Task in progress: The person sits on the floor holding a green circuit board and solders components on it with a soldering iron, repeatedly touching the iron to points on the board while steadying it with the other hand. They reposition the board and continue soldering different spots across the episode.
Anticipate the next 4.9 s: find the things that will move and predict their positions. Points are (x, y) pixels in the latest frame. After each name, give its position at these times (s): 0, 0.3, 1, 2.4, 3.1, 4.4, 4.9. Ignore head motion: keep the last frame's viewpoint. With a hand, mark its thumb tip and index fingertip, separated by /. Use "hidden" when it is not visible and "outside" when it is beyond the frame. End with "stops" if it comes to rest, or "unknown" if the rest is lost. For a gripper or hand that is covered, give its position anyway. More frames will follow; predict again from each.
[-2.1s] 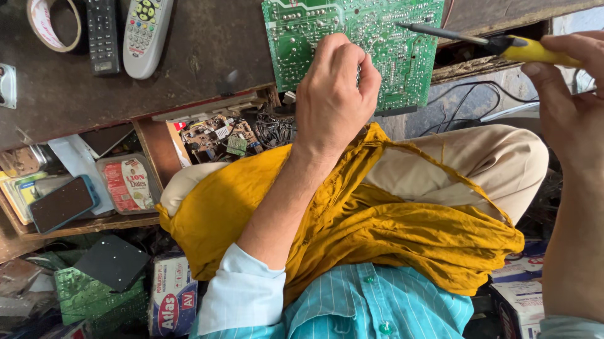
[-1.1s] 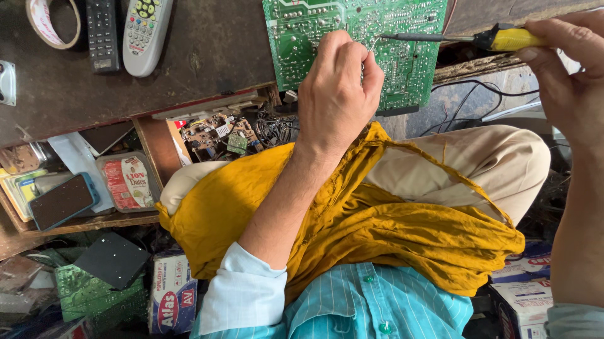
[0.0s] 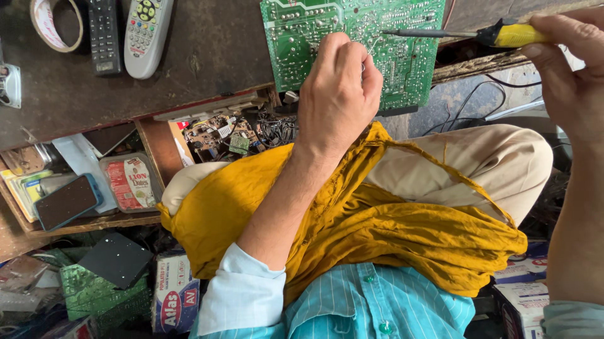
yellow-handled soldering iron: (494, 36) (488, 37) (574, 23) (495, 82) (444, 133) (434, 125) (530, 78)
coil of solder wire: (364, 64) (365, 63) (318, 122) (367, 152) (347, 68) (371, 53) (366, 52)
left hand: (367, 59)/(361, 59) (367, 56)/(359, 59) (349, 106)/(336, 113) (396, 153)/(398, 145) (360, 54)/(351, 59) (357, 49)/(353, 55) (357, 49)/(352, 51)
right hand: (533, 62)/(539, 40) (531, 63)/(537, 40) (560, 64)/(568, 41) (441, 133)/(462, 114) (455, 159)/(467, 146) (447, 152)/(456, 138) (534, 121)/(563, 101)

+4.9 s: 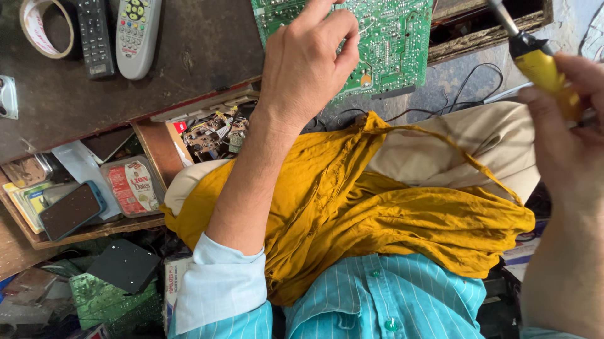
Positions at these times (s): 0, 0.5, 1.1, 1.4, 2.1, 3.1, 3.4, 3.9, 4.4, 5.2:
yellow-handled soldering iron: (527, 50) (445, 109) (425, 112) (424, 111) (529, 51) (485, 43) (483, 43) (553, 29) (462, 105) (441, 100)
coil of solder wire: (359, 35) (342, 50) (365, 35) (365, 35) (362, 30) (368, 26) (368, 26) (302, 55) (345, 44) (359, 37)
left hand: (350, 32)/(344, 35) (349, 36)/(343, 42) (350, 30)/(346, 37) (351, 30)/(346, 35) (350, 27)/(345, 33) (358, 23)/(349, 28) (358, 21)/(349, 27) (328, 37)/(317, 39) (353, 34)/(347, 34) (351, 30)/(346, 34)
right hand: (533, 94)/(561, 70) (451, 140)/(465, 123) (435, 143)/(448, 123) (434, 142)/(445, 121) (538, 100)/(560, 71) (522, 79)/(523, 54) (519, 78)/(523, 53) (572, 71)/(583, 46) (479, 134)/(496, 114) (457, 130)/(471, 106)

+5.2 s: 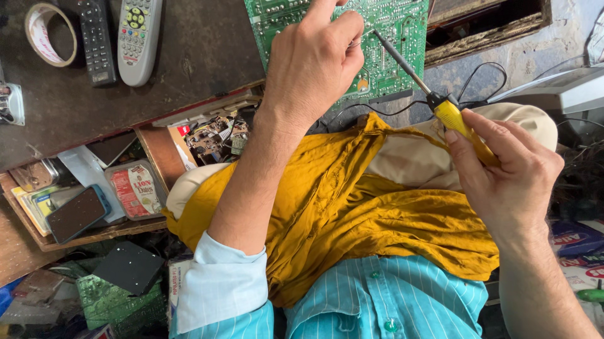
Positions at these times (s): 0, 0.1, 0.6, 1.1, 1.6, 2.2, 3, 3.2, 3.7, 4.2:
yellow-handled soldering iron: (440, 104) (440, 104) (496, 84) (461, 57) (500, 35) (489, 78) (452, 119) (450, 117) (446, 115) (446, 114)
green circuit board: (370, 33) (370, 33) (370, 33) (342, 36) (355, 30) (370, 19) stops
coil of solder wire: (357, 41) (356, 41) (315, 50) (265, 123) (267, 121) (275, 100) (355, 65) (358, 65) (360, 62) (356, 58)
left hand: (349, 34)/(344, 39) (348, 34)/(343, 41) (332, 41)/(327, 41) (287, 105)/(282, 105) (290, 108)/(288, 110) (301, 81)/(293, 84) (361, 55)/(354, 54) (362, 57)/(356, 56) (358, 54)/(352, 55) (360, 53)/(352, 51)
right hand: (455, 133)/(469, 109) (454, 133)/(469, 108) (485, 120)/(505, 103) (449, 92)/(451, 85) (484, 69)/(482, 70) (474, 111)/(489, 96) (464, 148)/(482, 128) (463, 147)/(481, 125) (459, 144)/(476, 122) (458, 144)/(474, 121)

